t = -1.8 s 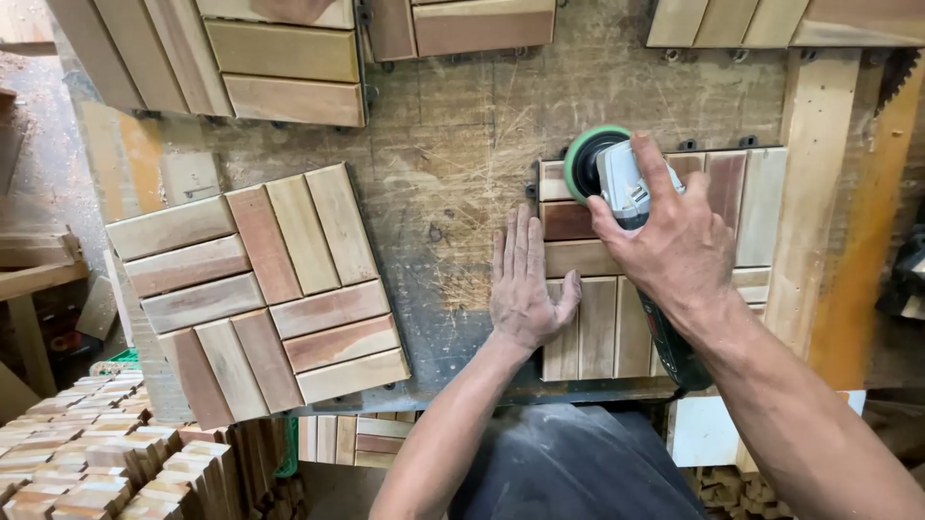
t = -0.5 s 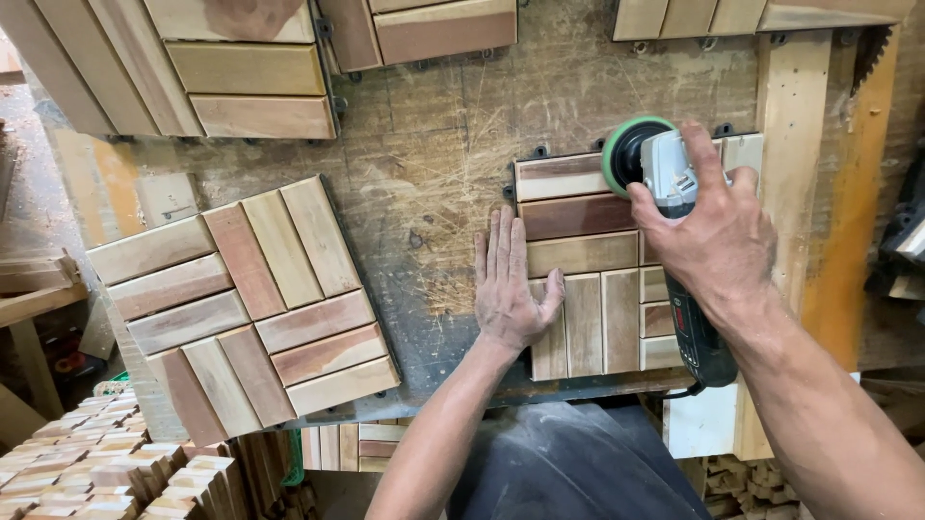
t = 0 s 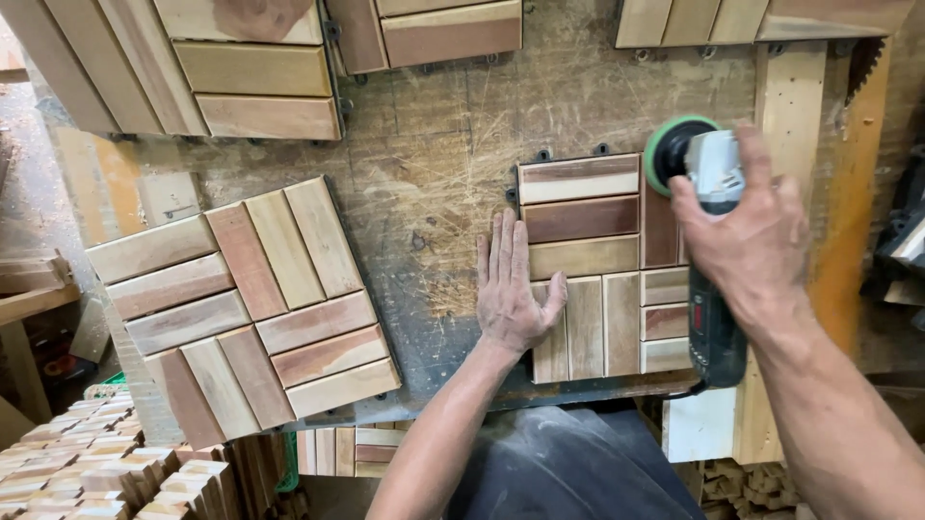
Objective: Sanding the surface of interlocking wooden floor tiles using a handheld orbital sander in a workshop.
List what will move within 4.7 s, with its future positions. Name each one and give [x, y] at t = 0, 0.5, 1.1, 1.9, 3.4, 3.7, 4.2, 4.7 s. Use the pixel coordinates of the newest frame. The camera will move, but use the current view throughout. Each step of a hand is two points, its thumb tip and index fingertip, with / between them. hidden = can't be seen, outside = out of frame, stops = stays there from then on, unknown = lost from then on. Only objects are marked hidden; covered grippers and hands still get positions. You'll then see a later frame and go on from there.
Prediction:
handheld orbital sander with green pad: [715, 202] [573, 242] [812, 229] [626, 197] [638, 204] [671, 201] [824, 220] [725, 206]
left hand: [561, 275]/[520, 225] [522, 284]/[482, 231] [641, 229]/[610, 161] [537, 237]/[500, 189] [543, 239]/[507, 191] [567, 227]/[548, 172] [635, 227]/[608, 164] [591, 211]/[546, 165]
right hand: [679, 177]/[742, 124] [536, 240]/[574, 169] [783, 197]/[857, 155] [587, 188]/[643, 118] [599, 193]/[657, 124] [635, 187]/[695, 123] [789, 192]/[867, 149] [679, 197]/[753, 126]

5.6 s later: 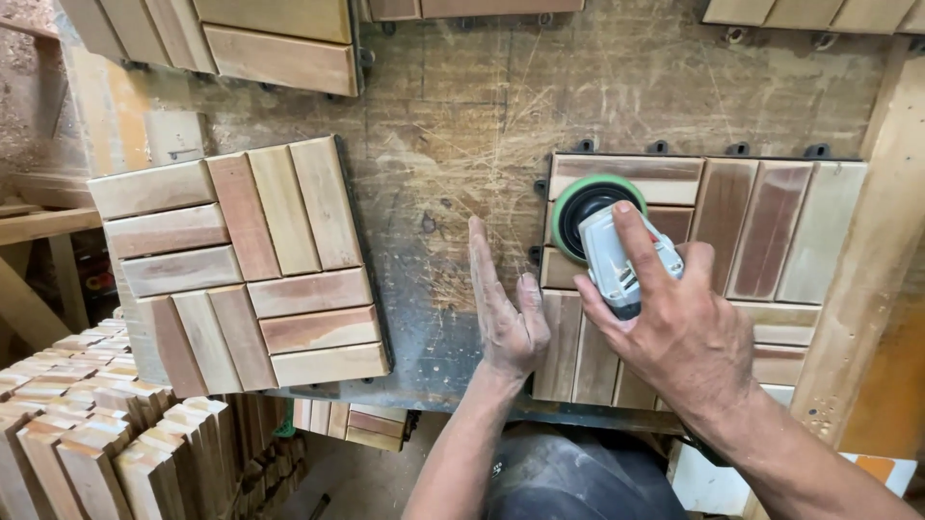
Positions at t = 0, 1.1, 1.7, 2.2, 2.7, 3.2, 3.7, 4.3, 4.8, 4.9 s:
handheld orbital sander with green pad: [624, 292] [826, 328] [593, 292] [796, 297] [902, 210] [816, 335] [899, 265] [674, 253] [764, 265] [815, 270]
left hand: [523, 278]/[479, 240] [619, 238]/[615, 183] [502, 217]/[498, 157] [667, 229]/[653, 156] [739, 205]/[731, 116] [707, 178]/[727, 130] [668, 250]/[649, 163] [584, 257]/[558, 196] [539, 217]/[528, 154] [555, 228]/[543, 159]
right hand: [578, 280]/[625, 205] [772, 309]/[884, 240] [561, 284]/[603, 213] [749, 279]/[836, 217] [834, 195]/outside [741, 320]/[840, 261] [850, 237]/outside [624, 244]/[679, 169] [713, 253]/[792, 168] [765, 251]/[858, 180]

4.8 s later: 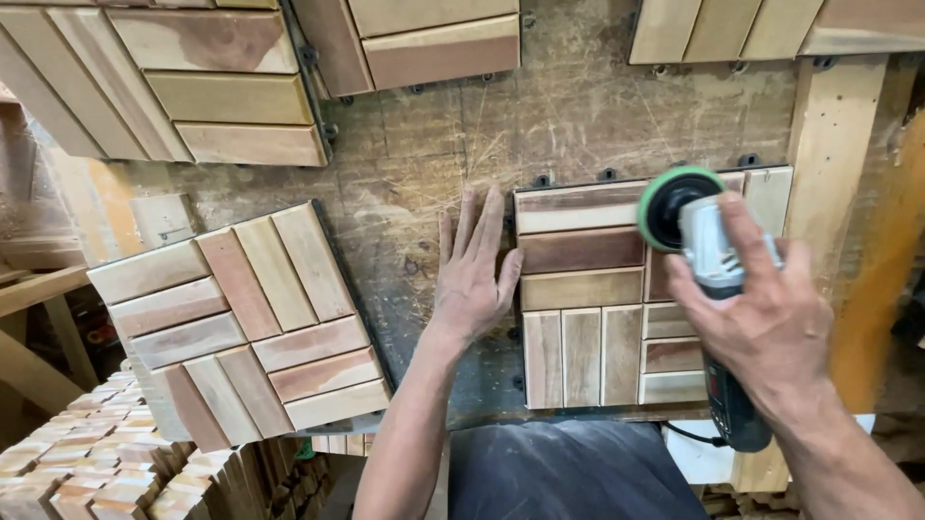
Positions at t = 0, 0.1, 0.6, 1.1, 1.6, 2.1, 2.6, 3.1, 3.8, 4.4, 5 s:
handheld orbital sander with green pad: [720, 279] [764, 278] [562, 308] [741, 320] [812, 359] [722, 329] [673, 299] [810, 334] [810, 356] [726, 317] [736, 290]
left hand: [518, 252]/[500, 196] [534, 261]/[514, 201] [480, 248]/[482, 190] [529, 264]/[507, 198] [681, 332]/[662, 244] [579, 297]/[548, 230] [573, 277]/[538, 223] [682, 248]/[699, 175] [733, 227]/[777, 184] [595, 328]/[569, 262] [623, 281]/[618, 229]
right hand: [676, 269]/[733, 193] [720, 263]/[791, 196] [525, 313]/[546, 244] [699, 312]/[765, 238] [771, 339]/[864, 285] [674, 320]/[737, 257] [627, 303]/[682, 229] [765, 321]/[854, 262] [756, 344]/[843, 296] [665, 319]/[740, 260] [678, 288]/[749, 225]

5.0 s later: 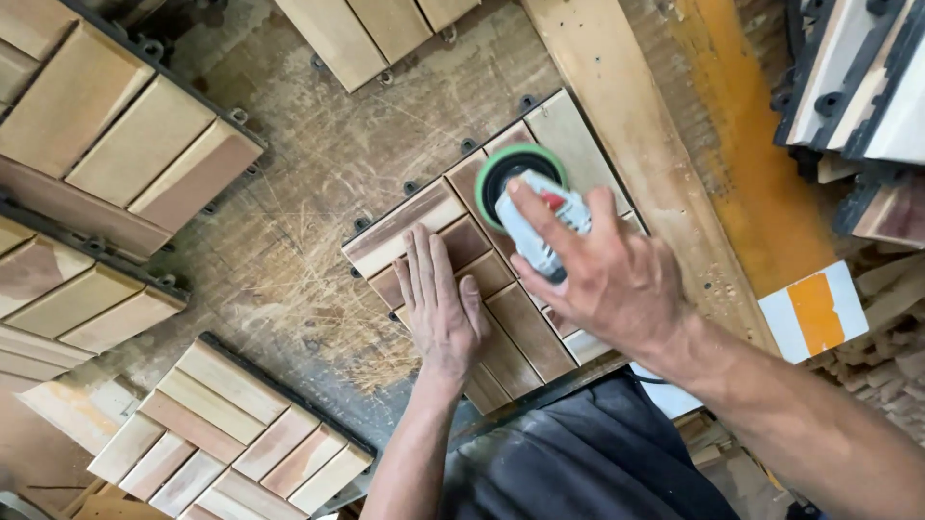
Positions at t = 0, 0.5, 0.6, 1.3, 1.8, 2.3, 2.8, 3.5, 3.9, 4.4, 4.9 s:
handheld orbital sander with green pad: [551, 248] [670, 299] [677, 289] [671, 302] [641, 347] [627, 370] [667, 338] [613, 369] [716, 320] [591, 406] [731, 355]
left hand: [467, 280]/[435, 238] [550, 208]/[552, 150] [566, 200]/[573, 142] [529, 229]/[514, 172] [512, 217]/[507, 171] stops
right hand: [510, 267]/[516, 188] [626, 311]/[666, 236] [629, 300]/[673, 226] [625, 307]/[675, 235] [600, 352]/[634, 290] [587, 373]/[618, 319] [626, 339]/[671, 279] [575, 373]/[600, 318] [669, 314]/[737, 251] [550, 407]/[571, 366] [687, 351]/[743, 295]

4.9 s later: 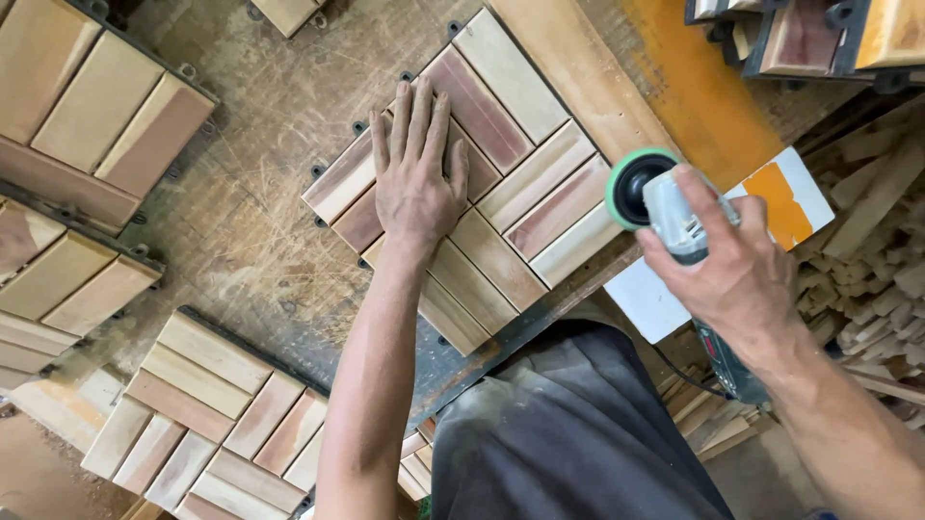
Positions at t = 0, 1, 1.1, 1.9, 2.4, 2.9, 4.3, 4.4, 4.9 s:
handheld orbital sander with green pad: [685, 235] [630, 216] [656, 190] [629, 192] [573, 156] [450, 159] [515, 97] [513, 94] [534, 154]
left hand: [460, 139]/[445, 93] [466, 139]/[444, 93] [463, 139]/[443, 92] [476, 181]/[451, 133] [440, 218]/[375, 191] [424, 283]/[371, 262] [391, 273]/[349, 250] [393, 254]/[353, 226] [360, 203]/[306, 167]
right hand: [644, 243]/[684, 172] [592, 234]/[614, 165] [613, 199]/[653, 122] [589, 201]/[620, 125] [532, 165]/[554, 85] [414, 172]/[409, 87] [467, 95]/[490, 11] [464, 95]/[494, 15] [489, 159]/[518, 72]

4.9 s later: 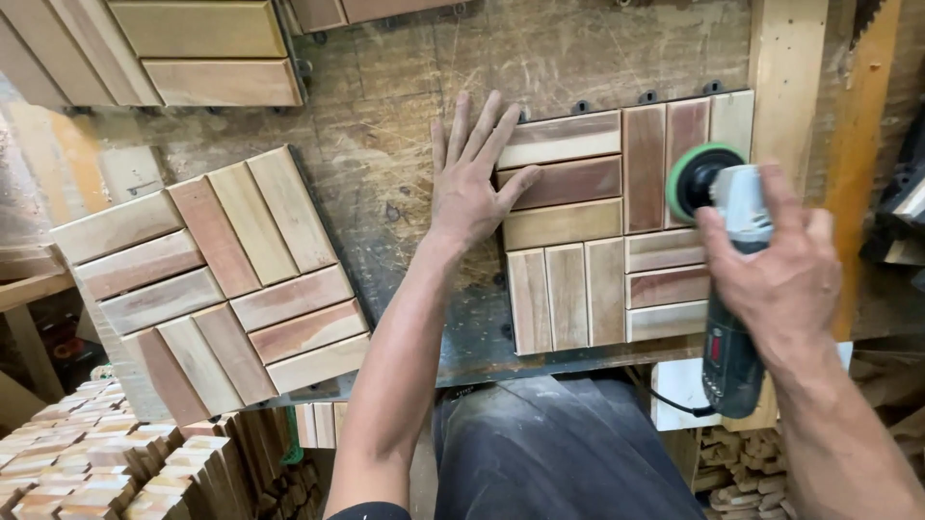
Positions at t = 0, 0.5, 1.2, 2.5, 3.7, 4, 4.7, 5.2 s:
handheld orbital sander with green pad: [743, 234] [605, 268] [603, 271] [580, 331] [586, 314] [612, 300] [648, 267] [659, 360]
left hand: [537, 170]/[516, 107] [504, 147]/[507, 104] [496, 147]/[500, 101] [499, 152]/[504, 110] [494, 148]/[504, 110] [498, 148]/[506, 109] [506, 151]/[508, 109] [509, 155]/[509, 110]
right hand: [707, 214]/[772, 162] [564, 272]/[604, 204] [563, 273]/[595, 209] [545, 337]/[557, 283] [556, 340]/[552, 277] [576, 318]/[582, 257] [611, 288]/[631, 211] [617, 381]/[638, 320]

